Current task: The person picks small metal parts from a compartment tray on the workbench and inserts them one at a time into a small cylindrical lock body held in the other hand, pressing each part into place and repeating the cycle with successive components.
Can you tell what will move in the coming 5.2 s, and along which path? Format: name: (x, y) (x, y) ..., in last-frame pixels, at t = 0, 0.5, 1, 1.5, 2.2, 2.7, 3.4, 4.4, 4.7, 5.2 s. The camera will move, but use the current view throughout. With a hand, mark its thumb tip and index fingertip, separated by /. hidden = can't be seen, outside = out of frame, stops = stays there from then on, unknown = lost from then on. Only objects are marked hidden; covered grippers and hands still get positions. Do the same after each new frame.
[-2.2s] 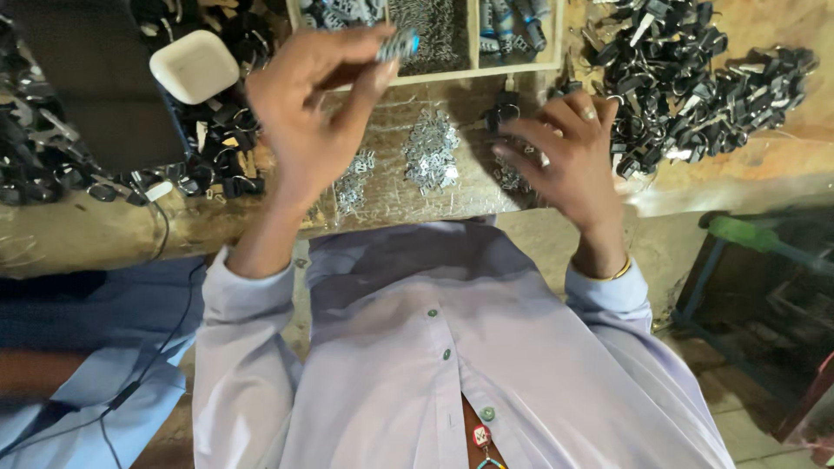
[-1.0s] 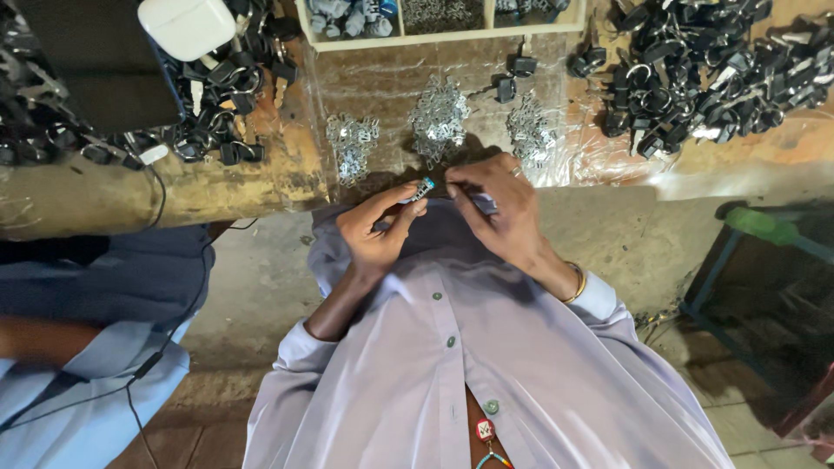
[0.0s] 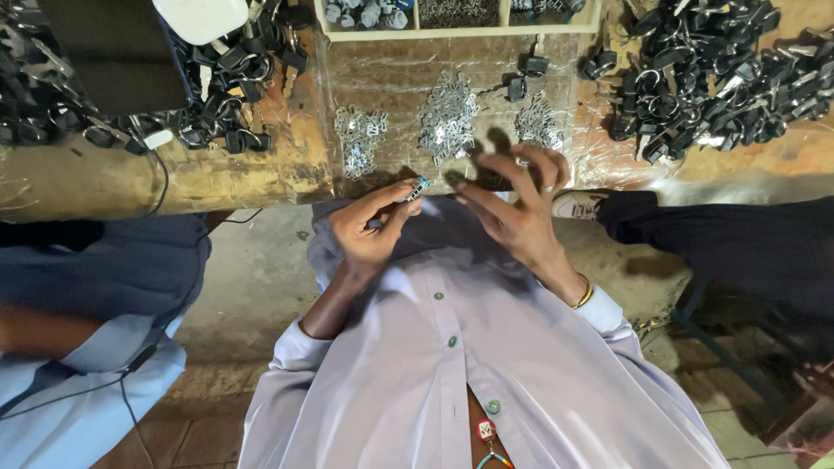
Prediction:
metal lock cylinder with blue cap: (416, 189) (418, 186) (417, 190) (411, 190) (418, 187) (418, 187) (390, 197) (428, 177) stops
left hand: (410, 203)/(405, 188) (414, 200)/(407, 182) (411, 202)/(404, 187) (407, 204)/(400, 189) (413, 200)/(407, 185) (414, 199)/(407, 185) (387, 207)/(376, 194) (422, 194)/(415, 173) stops
right hand: (459, 201)/(464, 187) (440, 195)/(443, 183) (434, 197)/(441, 186) (449, 204)/(450, 195) (434, 194)/(434, 184) (457, 184)/(456, 171) (419, 192)/(415, 173) (476, 162)/(475, 157) (444, 184)/(448, 177) (460, 184)/(458, 171)

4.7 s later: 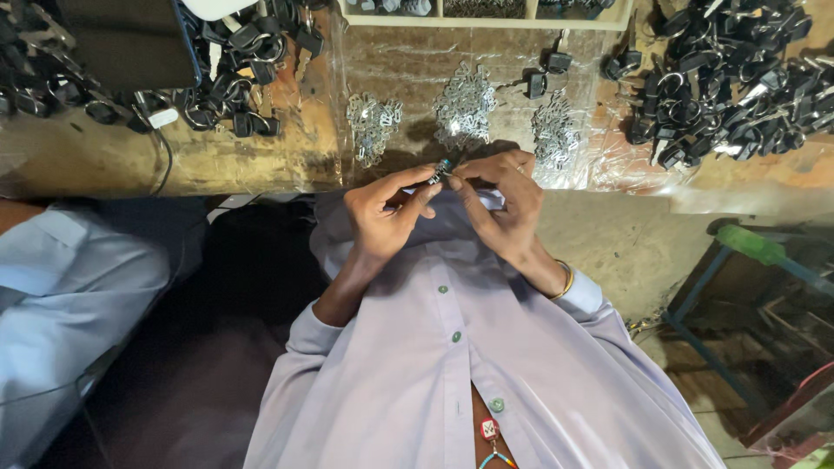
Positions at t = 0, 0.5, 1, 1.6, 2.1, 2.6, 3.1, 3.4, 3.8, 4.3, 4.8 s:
metal lock cylinder with blue cap: (439, 172) (441, 173) (442, 174) (451, 177) (436, 177) (435, 177) (433, 177) (435, 177) (392, 185) (387, 185) (405, 182)
left hand: (433, 186)/(429, 166) (433, 188)/(429, 168) (430, 187)/(428, 168) (436, 195)/(437, 181) (432, 190)/(428, 173) (430, 191)/(423, 173) (424, 191)/(421, 174) (422, 194)/(422, 176) (386, 200)/(379, 185) (384, 200)/(375, 185) (400, 197)/(393, 180)
right hand: (458, 180)/(463, 174) (473, 181)/(473, 167) (458, 186)/(464, 178) (457, 198)/(463, 188) (503, 201)/(533, 167) (504, 210)/(499, 195) (453, 195)/(456, 186) (443, 193)/(455, 182) (417, 189)/(411, 167) (432, 206)/(427, 193) (419, 195)/(420, 186)

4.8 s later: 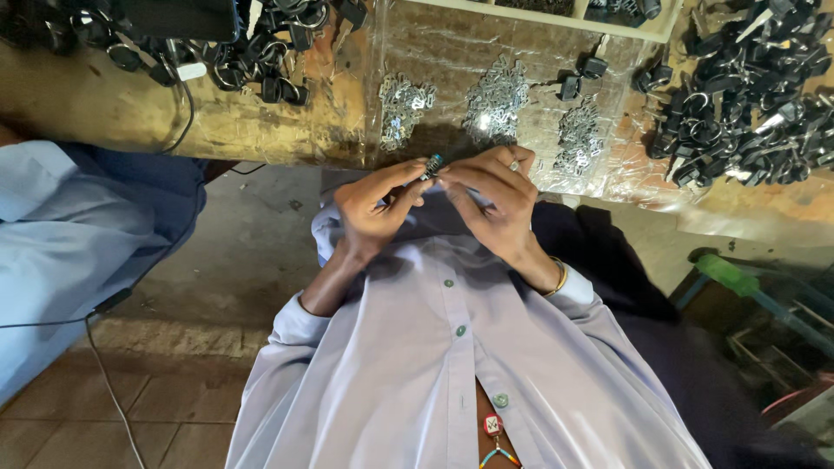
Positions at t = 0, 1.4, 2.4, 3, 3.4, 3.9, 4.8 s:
metal lock cylinder with blue cap: (430, 168) (436, 168) (460, 190) (453, 180) (504, 213) hidden hidden
pair of black-headed keys on a ring: (580, 76) (580, 76) (590, 75) (517, 172) (533, 195) hidden hidden
left hand: (422, 183)/(418, 164) (425, 183)/(423, 165) (460, 198)/(464, 179) (452, 183)/(454, 167) (468, 215)/(460, 194) (458, 180)/(453, 165) outside
right hand: (444, 182)/(449, 173) (456, 180)/(458, 172) (577, 103)/(593, 73) (501, 180)/(508, 159) (545, 199)/(531, 184) unknown

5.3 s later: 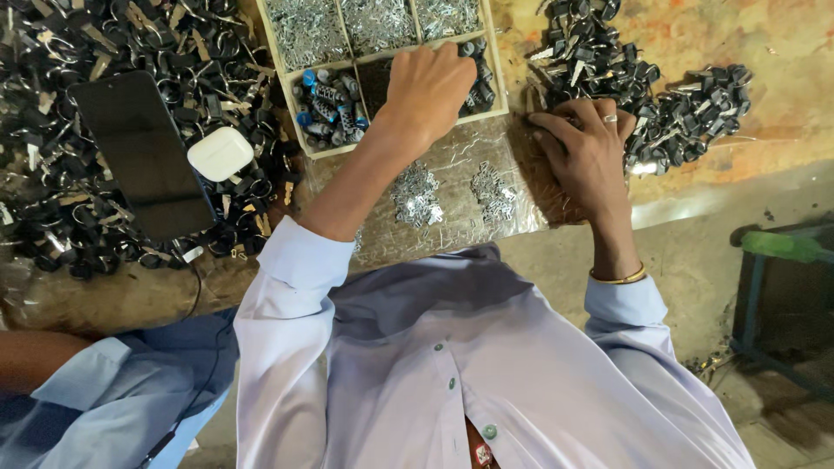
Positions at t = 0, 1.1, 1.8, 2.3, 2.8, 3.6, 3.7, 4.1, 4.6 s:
pair of black-headed keys on a ring: (547, 128) hidden (452, 139) stops
left hand: (441, 89)/(444, 86) (369, 118)/(360, 93) (370, 109)/(360, 83) (373, 111)/(359, 86) (373, 113)/(361, 90) (365, 112)/(354, 91) stops
right hand: (544, 137)/(542, 124) (428, 130)/(430, 121) (390, 75)/(401, 68) (388, 94)/(380, 79) (382, 100)/(379, 86) (382, 88)/(378, 79) (386, 78)/(385, 72) (373, 98)/(370, 90) (397, 92)/(402, 89)

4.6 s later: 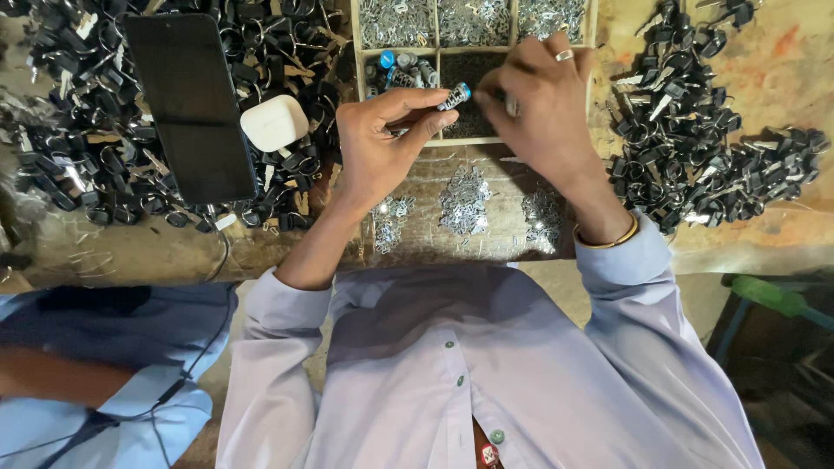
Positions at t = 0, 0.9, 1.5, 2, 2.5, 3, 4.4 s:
right hand: (479, 96)/(486, 95) (464, 101)/(465, 90) (463, 108)/(461, 99) (473, 96)/(473, 88) (473, 98)/(470, 89) (468, 100)/(462, 91) (516, 84)/(506, 63)

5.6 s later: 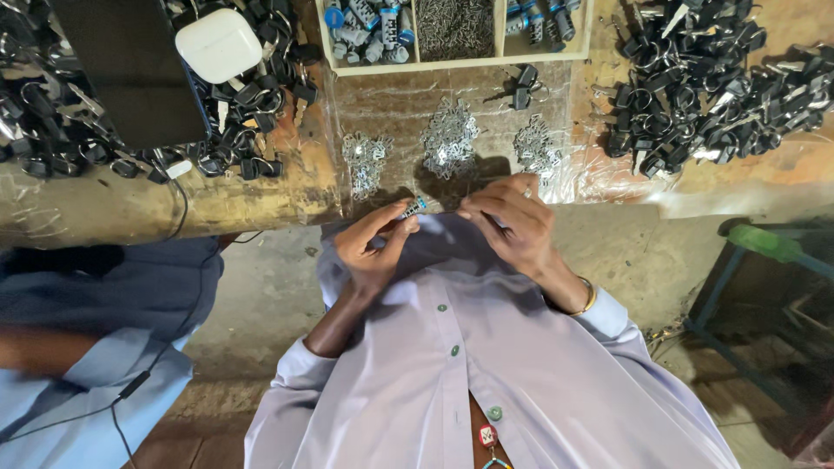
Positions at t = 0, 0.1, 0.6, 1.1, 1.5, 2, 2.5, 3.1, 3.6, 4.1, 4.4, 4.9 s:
metal lock cylinder with blue cap: (412, 208) (413, 204) (411, 205) (398, 207) (403, 201) (403, 203) (407, 202) (394, 211) (398, 210) (421, 206) (424, 207) (448, 226)
left hand: (408, 218)/(400, 201) (406, 217)/(399, 201) (407, 218)/(399, 204) (397, 218)/(387, 203) (404, 215)/(392, 199) (403, 215)/(392, 198) (402, 216)/(395, 201) (389, 224)/(381, 209) (396, 222)/(385, 208) (419, 220)/(410, 202) (420, 221)/(414, 206) (436, 240)/(436, 225)
right hand: (461, 212)/(468, 204) (457, 209)/(459, 198) (428, 207)/(432, 198) (434, 223)/(432, 218) (428, 210)/(425, 203) (419, 206)/(415, 197) (420, 207)/(423, 194) (413, 194)/(394, 185) (429, 228)/(429, 219) (448, 209)/(438, 195) (435, 212)/(446, 194) (498, 212)/(513, 190)

